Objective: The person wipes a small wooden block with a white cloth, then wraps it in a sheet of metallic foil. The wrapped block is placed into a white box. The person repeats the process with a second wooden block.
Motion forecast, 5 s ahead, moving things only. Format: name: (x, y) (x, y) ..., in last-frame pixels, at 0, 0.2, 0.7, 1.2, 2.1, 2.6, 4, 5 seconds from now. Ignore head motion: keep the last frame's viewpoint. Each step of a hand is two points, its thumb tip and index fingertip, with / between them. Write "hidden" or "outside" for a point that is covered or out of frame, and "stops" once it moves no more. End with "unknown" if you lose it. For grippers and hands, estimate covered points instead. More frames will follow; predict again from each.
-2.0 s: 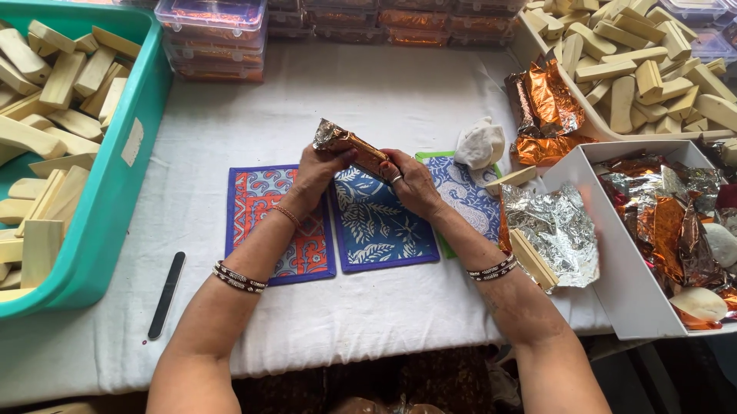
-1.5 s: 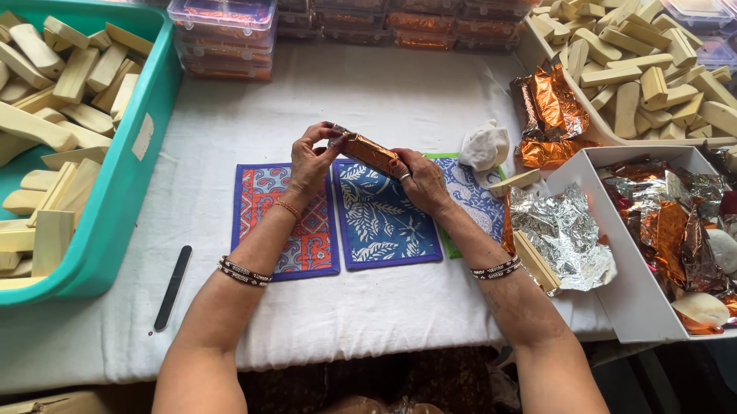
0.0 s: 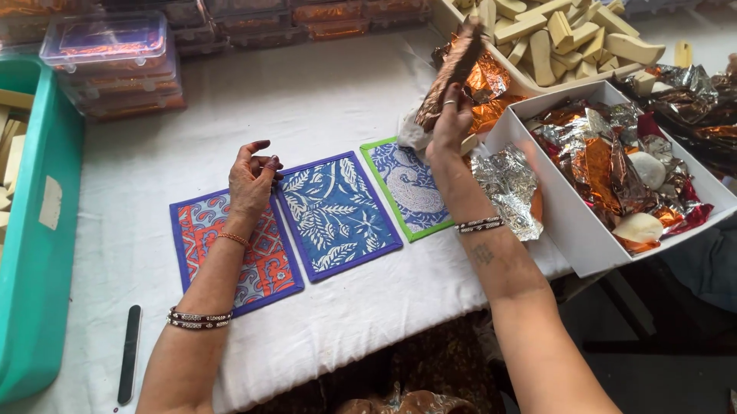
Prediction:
copper foil-wrapped block: (450, 76) (477, 87) (478, 103) stops
white cloth: (412, 131) (412, 131) (412, 131) (412, 131) (412, 131) (412, 131) (412, 131) (375, 126)
silver and copper foil sheet: (508, 191) (508, 191) (508, 191) (508, 191) (508, 191) (489, 198) (484, 191) (493, 200)
left hand: (275, 159)/(269, 145) (277, 160)/(272, 145) (277, 161)/(275, 148) (280, 163)/(279, 153) (282, 164)/(284, 157) stops
right hand: (456, 87)/(448, 85) (481, 90)/(471, 91) (477, 100)/(477, 100) (465, 102)/(504, 98) (402, 93)/(407, 85) (496, 162)/(494, 157) (501, 172)/(503, 169) (383, 131)/(385, 110)

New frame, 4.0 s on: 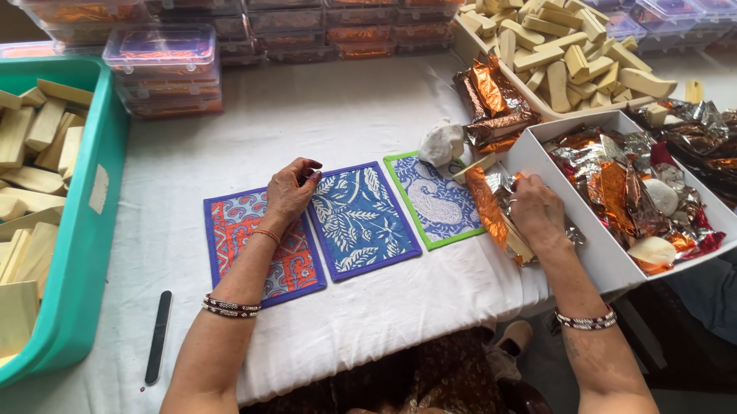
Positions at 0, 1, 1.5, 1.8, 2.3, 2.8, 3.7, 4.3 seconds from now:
white cloth: (441, 143) (401, 140) (380, 139) (310, 168) (310, 169) (317, 181) stops
silver and copper foil sheet: (502, 209) (516, 214) stops
left hand: (318, 175)/(319, 169) (315, 175)/(315, 168) (316, 174)/(316, 167) (306, 176)/(304, 159) (311, 177)/(299, 144) (312, 177)/(307, 149) outside outside
right hand: (519, 192)/(521, 189) (409, 146)/(412, 126) (386, 146)/(386, 136) (320, 195)/(317, 178) (318, 195)/(310, 150) (323, 187)/(310, 165) stops

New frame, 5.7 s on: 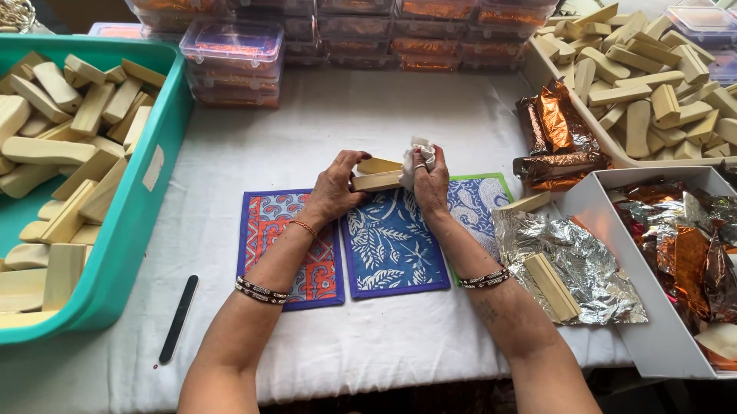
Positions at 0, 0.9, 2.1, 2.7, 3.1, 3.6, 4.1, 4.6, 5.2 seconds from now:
white cloth: (417, 161) (369, 179) (419, 155) (405, 163) (368, 182) (398, 166) (355, 179) (409, 159) (420, 156)
pale wooden block: (378, 176) (397, 176) (387, 180) (382, 182) (394, 171) (378, 176) (391, 171) (381, 176) (386, 174)
left hand: (369, 195)/(368, 159) (375, 193)/(365, 143) (376, 198)/(372, 172) (380, 199)/(369, 176) (375, 195)/(369, 170) (381, 192)/(368, 172) (365, 191)/(358, 172) (375, 194)/(363, 171) (376, 194)/(366, 168)
right hand: (419, 150)/(421, 143) (373, 173)/(376, 154) (418, 156)/(423, 149) (405, 169)/(406, 157) (377, 183)/(372, 154) (398, 168)/(400, 148) (362, 184)/(356, 158) (406, 159)/(412, 147) (415, 154)/(418, 145)

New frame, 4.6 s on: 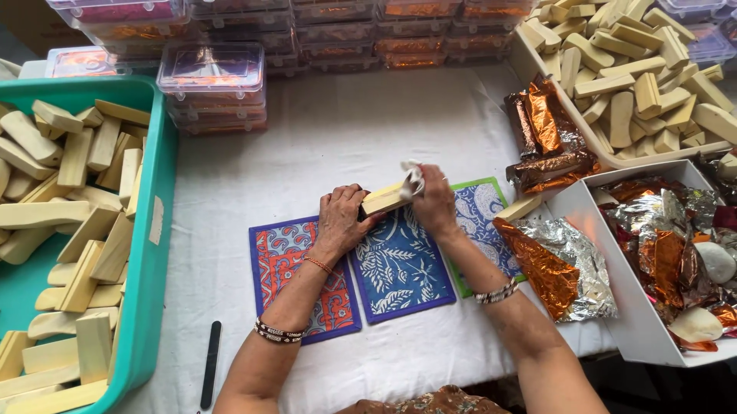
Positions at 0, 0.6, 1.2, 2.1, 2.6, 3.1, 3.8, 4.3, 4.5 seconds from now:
white cloth: (411, 181) (421, 177) (397, 185) (408, 180) (370, 197) (407, 177) (379, 194) (414, 174) (384, 188)
pale wooden block: (385, 199) (389, 197) (382, 202) (384, 195) (395, 183) (382, 190) (386, 191) (389, 191) (373, 196)
left hand: (381, 217)/(367, 194) (382, 218)/(369, 192) (380, 220)/(368, 196) (379, 212)/(369, 186) (367, 208)/(363, 193) (373, 208)/(372, 183) (372, 216)/(369, 185) (382, 212)/(365, 188) (379, 215)/(364, 187)
right hand: (408, 181)/(413, 168) (416, 174)/(418, 165) (393, 191)/(399, 179) (403, 181)/(409, 173) (380, 209)/(370, 184) (408, 182)/(413, 167) (383, 205)/(375, 177) (417, 184)/(416, 163) (396, 185)/(391, 170)

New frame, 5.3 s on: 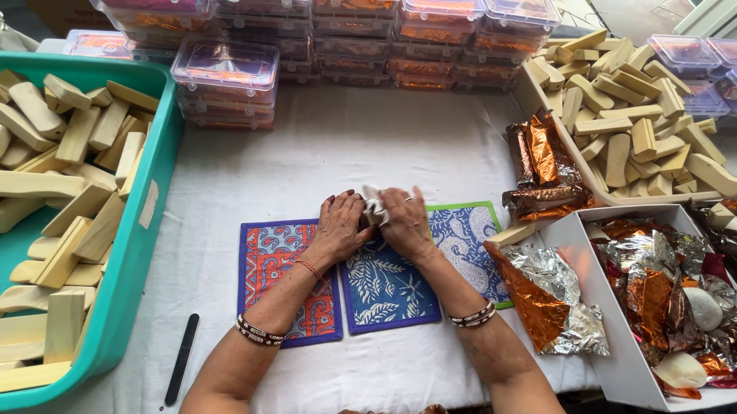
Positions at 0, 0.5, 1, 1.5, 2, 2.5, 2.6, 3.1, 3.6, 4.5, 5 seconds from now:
white cloth: (373, 206) (377, 207) (411, 189) (393, 196) (369, 210) (400, 191) (399, 191) (394, 199) (404, 183) (366, 205) (420, 180)
pale wooden block: (369, 211) (369, 213) (388, 210) (382, 210) (382, 210) (382, 209) (383, 211) (377, 207) (384, 202) (415, 207) (386, 210)
left hand: (375, 228)/(363, 201) (378, 225)/(367, 202) (379, 225)/(367, 204) (376, 225)/(368, 202) (369, 223)/(367, 205) (381, 233)/(380, 201) (375, 234)/(376, 206) (380, 221)/(375, 207) (375, 218)/(371, 190) (371, 228)/(367, 212) (377, 222)/(369, 185)
right hand: (377, 212)/(377, 194) (388, 200)/(391, 190) (405, 191)/(412, 187) (392, 204)/(397, 193) (380, 211)/(376, 199) (400, 195)/(405, 191) (399, 196)/(405, 190) (393, 197)/(403, 184) (401, 188)/(408, 187) (373, 211)/(372, 199) (418, 186)/(423, 180)

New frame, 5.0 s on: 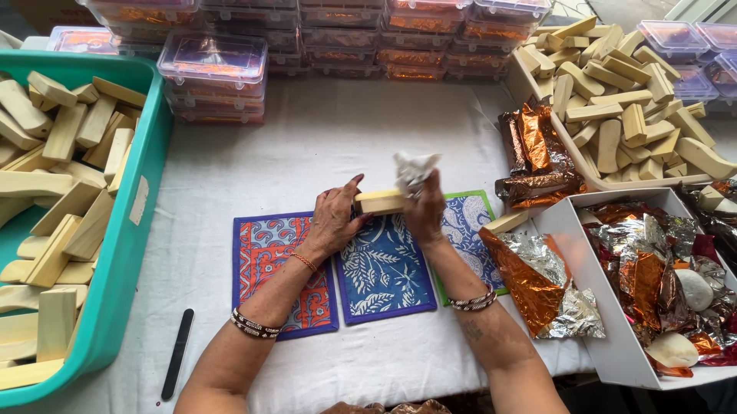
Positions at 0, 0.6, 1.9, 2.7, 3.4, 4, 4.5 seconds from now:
white cloth: (413, 173) (399, 175) (357, 200) (339, 200) (345, 198) (385, 169) (347, 195)
pale wooden block: (380, 202) (377, 199) (395, 196) (394, 193) (381, 198) (369, 202) hidden
left hand: (371, 215)/(362, 178) (371, 215)/(365, 181) (365, 216)/(361, 184) (362, 214)/(365, 189) (361, 215)/(362, 182) (365, 219)/(348, 168) (358, 222)/(358, 199)
right hand: (411, 178)/(415, 172) (394, 186)/(402, 184) (371, 204)/(375, 185) (353, 208)/(350, 186) (365, 208)/(357, 187) (395, 181)/(393, 179) (355, 208)/(358, 186)

